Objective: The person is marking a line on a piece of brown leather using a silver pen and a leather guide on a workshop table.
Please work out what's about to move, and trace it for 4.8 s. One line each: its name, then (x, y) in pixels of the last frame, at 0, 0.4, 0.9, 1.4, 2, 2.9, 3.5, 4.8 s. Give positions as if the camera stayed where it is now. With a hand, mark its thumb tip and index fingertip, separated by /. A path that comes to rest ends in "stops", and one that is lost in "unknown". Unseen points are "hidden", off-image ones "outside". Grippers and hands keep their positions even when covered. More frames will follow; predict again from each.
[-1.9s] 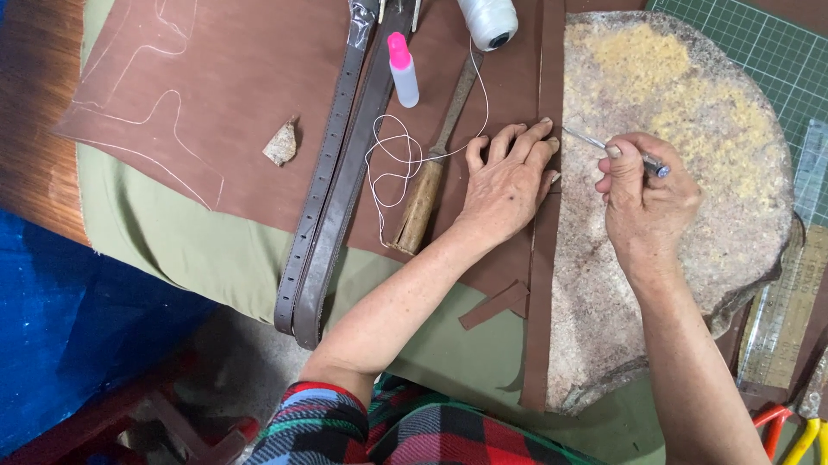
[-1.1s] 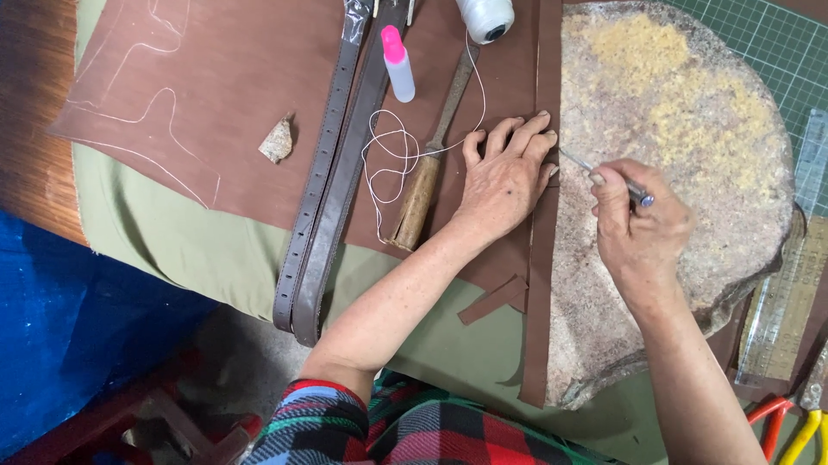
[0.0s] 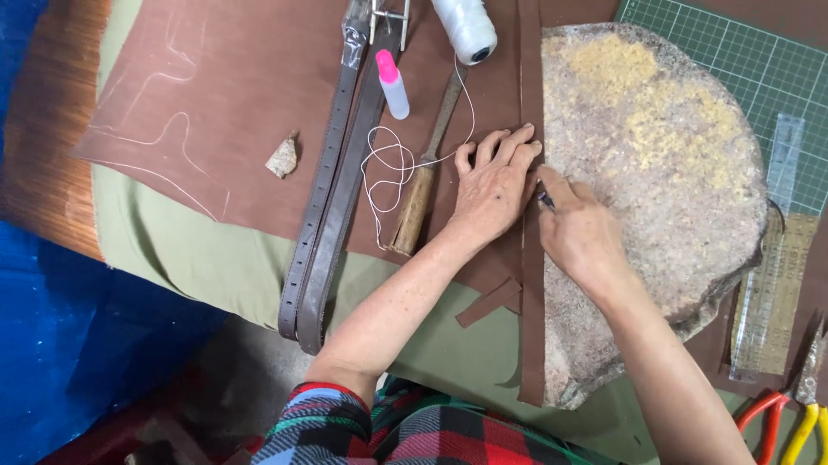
silver pen: (554, 209) (547, 199) (546, 195) (545, 196) (544, 194) (544, 196) (543, 197) (686, 163)
left hand: (532, 181)/(535, 150) (529, 180)/(534, 150) (543, 115)/(537, 102) (552, 93)/(531, 85) (535, 91)/(531, 83) (526, 108)/(527, 67) stops
right hand: (543, 213)/(535, 172) (551, 205)/(540, 166) (551, 206)/(538, 171) (551, 205)/(537, 171) (551, 206)/(539, 170) (556, 208)/(541, 167) (554, 207)/(542, 166) (695, 122)/(664, 132)

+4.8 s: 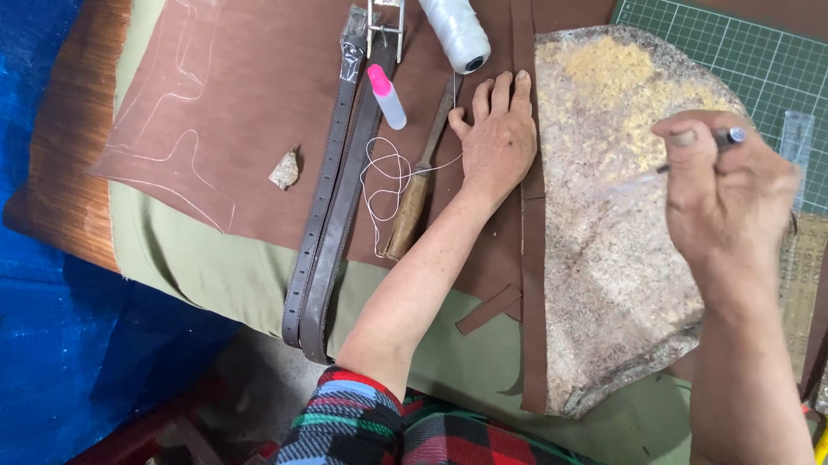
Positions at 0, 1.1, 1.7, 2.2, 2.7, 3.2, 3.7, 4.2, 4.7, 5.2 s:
silver pen: (675, 165) (573, 105) (570, 126) (577, 183) (554, 189) (546, 172) stops
left hand: (518, 116)/(521, 76) (517, 117)/(520, 76) (517, 117)/(519, 76) (515, 114)/(520, 76) (522, 110)/(521, 75) (525, 113)/(523, 74) (527, 82)/(527, 54) (531, 75)/(515, 42) stops
right hand: (680, 124)/(653, 134) (567, 93)/(570, 89) (560, 114)/(566, 113) (568, 177)/(570, 175) (556, 186)/(536, 156) (546, 178)/(544, 138) (547, 183)/(537, 152) (548, 180)/(542, 141) stops

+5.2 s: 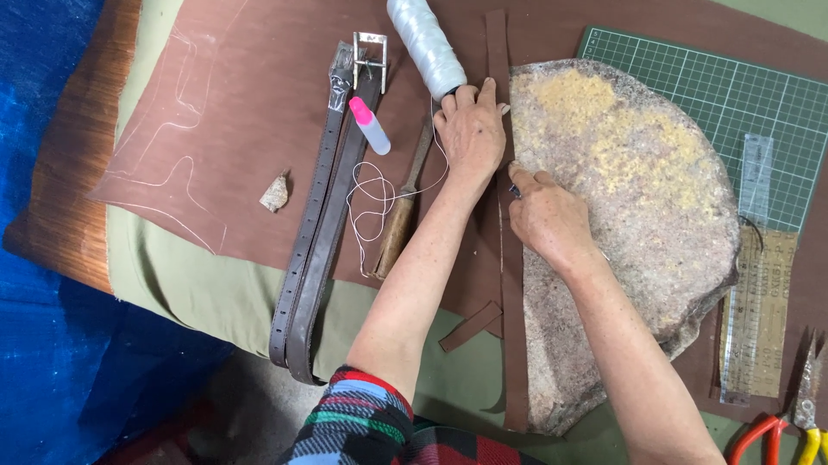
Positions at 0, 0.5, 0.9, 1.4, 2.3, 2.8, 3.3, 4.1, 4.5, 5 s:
silver pen: (517, 194) (518, 193) (518, 193) (517, 194) (575, 119) (535, 83) (526, 77) (522, 93) (523, 129) (588, 219)
left hand: (503, 103)/(489, 80) (502, 98)/(486, 83) (501, 98)/(490, 84) (503, 97)/(490, 73) (499, 102)/(489, 76) (497, 106)/(489, 76) (487, 111)/(488, 76) (487, 109)/(489, 77) (487, 109)/(488, 76) (494, 102)/(487, 75)
right hand: (521, 201)/(514, 166) (522, 200)/(514, 166) (523, 201)/(513, 165) (525, 200)/(513, 165) (574, 81)/(573, 111) (536, 69)/(536, 71) (524, 66)/(524, 65) (515, 77)/(520, 81) (512, 119)/(520, 120) (622, 182)/(593, 201)

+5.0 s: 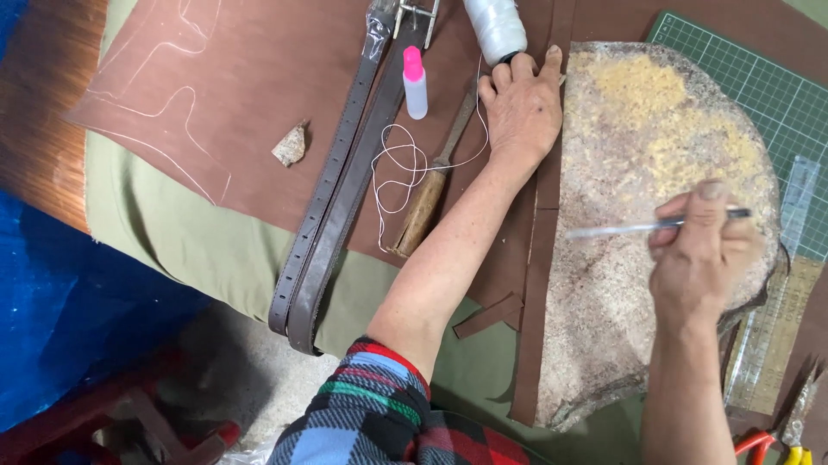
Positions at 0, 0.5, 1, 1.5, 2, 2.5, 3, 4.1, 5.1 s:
silver pen: (660, 225) (620, 254) (568, 214) (573, 218) (573, 216) (573, 215) (573, 216) (572, 218) (612, 74)
left hand: (554, 78)/(551, 46) (557, 78)/(551, 46) (554, 80)/(554, 47) (531, 97)/(559, 48) (546, 127)/(559, 47) (551, 126)/(559, 48) (583, 103)/(557, 49) (559, 82)/(556, 51) (552, 85)/(552, 53)
right hand: (713, 191)/(668, 206) (602, 213)/(593, 222) (548, 209)/(550, 177) (551, 212)/(550, 182) (552, 211)/(552, 181) (552, 210)/(551, 179) (552, 211)/(551, 180) (554, 214)/(555, 179) (617, 63)/(616, 58)

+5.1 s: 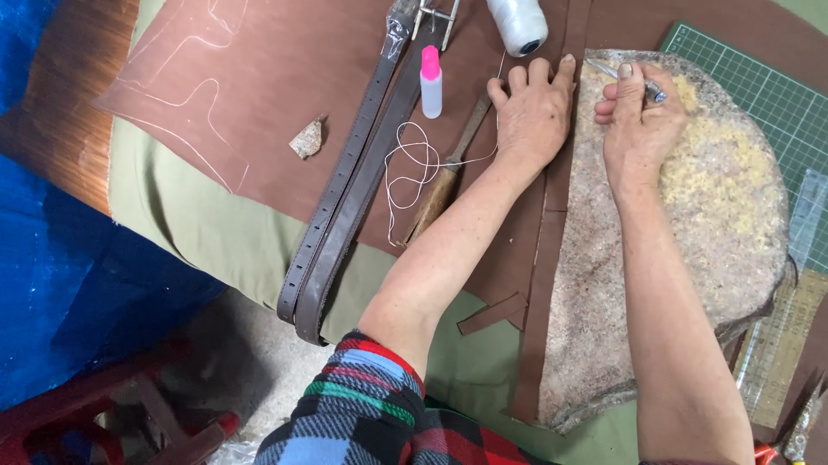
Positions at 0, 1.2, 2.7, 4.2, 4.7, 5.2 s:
silver pen: (625, 78) (615, 153) (662, 442) stops
long brown leather strip: (555, 212) (555, 212) (555, 212) (555, 212) (552, 217) (530, 210)
left hand: (565, 88)/(567, 57) (563, 88)/(565, 58) (554, 214)/(556, 185) (547, 221)/(555, 202) (570, 237)/(547, 188) (523, 212)/(527, 183)
right hand: (630, 67)/(629, 62) (612, 139)/(606, 142) (723, 440)/(667, 437) (717, 432)/(665, 425) (718, 437)/(664, 425) (718, 441)/(665, 428)

